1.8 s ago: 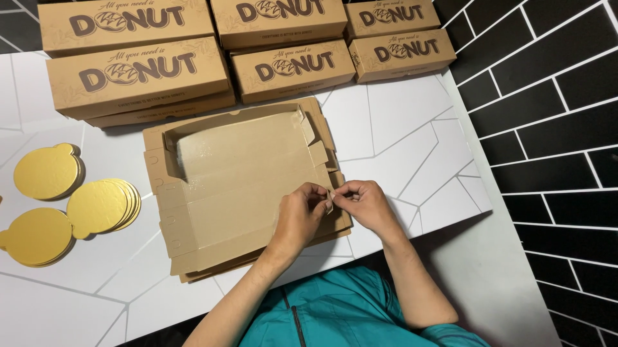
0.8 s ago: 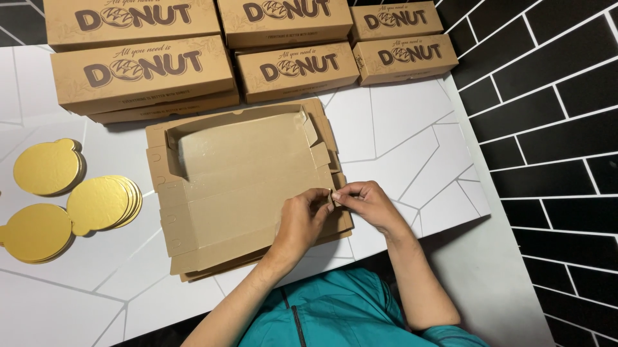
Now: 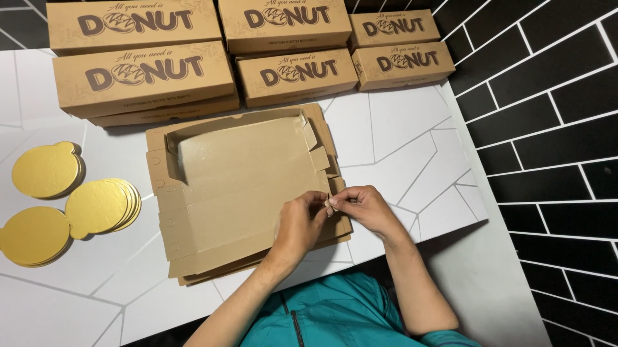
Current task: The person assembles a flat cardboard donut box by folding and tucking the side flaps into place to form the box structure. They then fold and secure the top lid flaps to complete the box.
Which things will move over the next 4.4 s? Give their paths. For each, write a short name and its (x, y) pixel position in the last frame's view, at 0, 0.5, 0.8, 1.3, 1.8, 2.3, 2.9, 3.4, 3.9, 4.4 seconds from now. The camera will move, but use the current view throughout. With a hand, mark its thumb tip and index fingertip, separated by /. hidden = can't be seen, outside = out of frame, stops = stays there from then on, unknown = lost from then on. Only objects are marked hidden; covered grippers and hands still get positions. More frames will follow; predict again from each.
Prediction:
left hand: (332, 210)/(327, 198) (329, 207)/(328, 201) (329, 206)/(330, 204) (322, 219)/(320, 210) (198, 208)/(188, 194) (256, 207)/(247, 191) (292, 199)/(279, 182) (182, 212)/(165, 200) (170, 241)/(162, 233) (171, 237)/(164, 232)
right hand: (328, 203)/(325, 201) (328, 203)/(328, 198) (327, 201)/(328, 191) (328, 201)/(327, 181) (309, 196)/(310, 175) (326, 161)/(326, 144) (324, 159)/(318, 147) (272, 208)/(264, 189) (180, 281)/(177, 259) (181, 271)/(186, 263)

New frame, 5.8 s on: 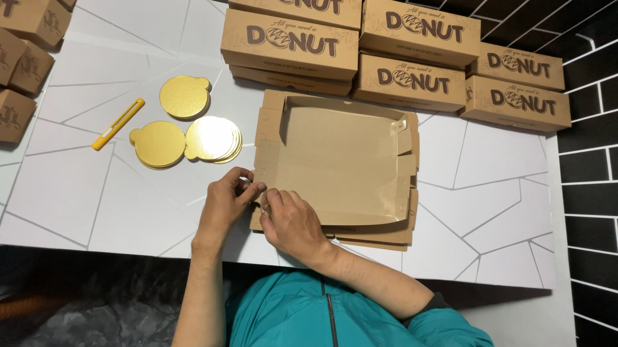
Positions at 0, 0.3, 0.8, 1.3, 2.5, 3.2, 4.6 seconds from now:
left hand: (262, 187)/(254, 182) (261, 187)/(253, 182) (254, 192)/(256, 185) (256, 190)/(256, 185) (269, 192)/(274, 202) (272, 193)/(273, 203) (270, 197)/(273, 201)
right hand: (264, 210)/(266, 199) (267, 207)/(263, 190) (271, 199)/(276, 198) (268, 213)/(276, 181) (285, 198)/(280, 204) (286, 197)/(279, 204) (279, 203)/(275, 190)

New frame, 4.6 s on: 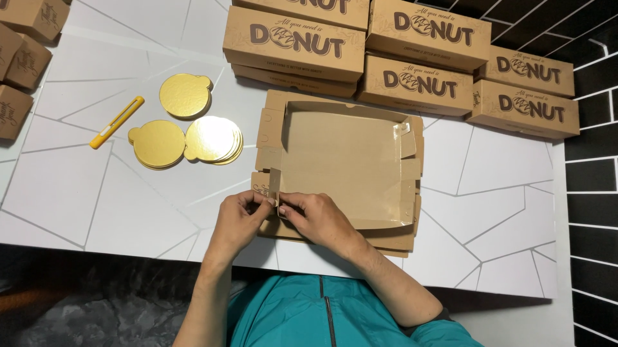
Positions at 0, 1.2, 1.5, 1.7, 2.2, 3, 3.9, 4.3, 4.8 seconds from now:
left hand: (271, 202)/(273, 206) (282, 204)/(279, 202) (286, 204)/(280, 206) (283, 204)/(280, 208) (283, 196)/(270, 190) (283, 185)/(273, 179) (274, 178)/(277, 184) stops
right hand: (280, 209)/(276, 195) (285, 205)/(279, 195) (287, 209)/(281, 205) (288, 208)/(280, 209) (294, 166)/(278, 147) (290, 168)/(282, 159) (288, 174)/(291, 164) (283, 186)/(294, 188) (284, 189)/(302, 196)

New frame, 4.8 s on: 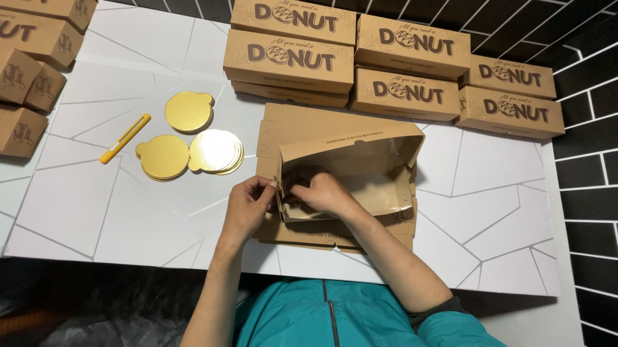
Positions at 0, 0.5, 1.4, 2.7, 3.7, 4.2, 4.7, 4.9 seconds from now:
brown cardboard donut box with flaps: (349, 175) (350, 179) (348, 179) (343, 177) (350, 167) (341, 171) (336, 167) (337, 163)
left hand: (275, 184)/(279, 188) (270, 179)/(278, 184) (274, 175)/(277, 177) (274, 183)/(275, 182) (319, 179)/(286, 146) (376, 198)/(376, 171) (380, 185)/(395, 155) (375, 188)/(397, 153)
right hand: (284, 195)/(302, 202) (294, 196)/(299, 188) (284, 196)/(284, 186) (293, 196)/(303, 195) (401, 176)/(409, 166) (403, 173)/(412, 160) (402, 176)/(409, 158) (404, 179)/(409, 159)

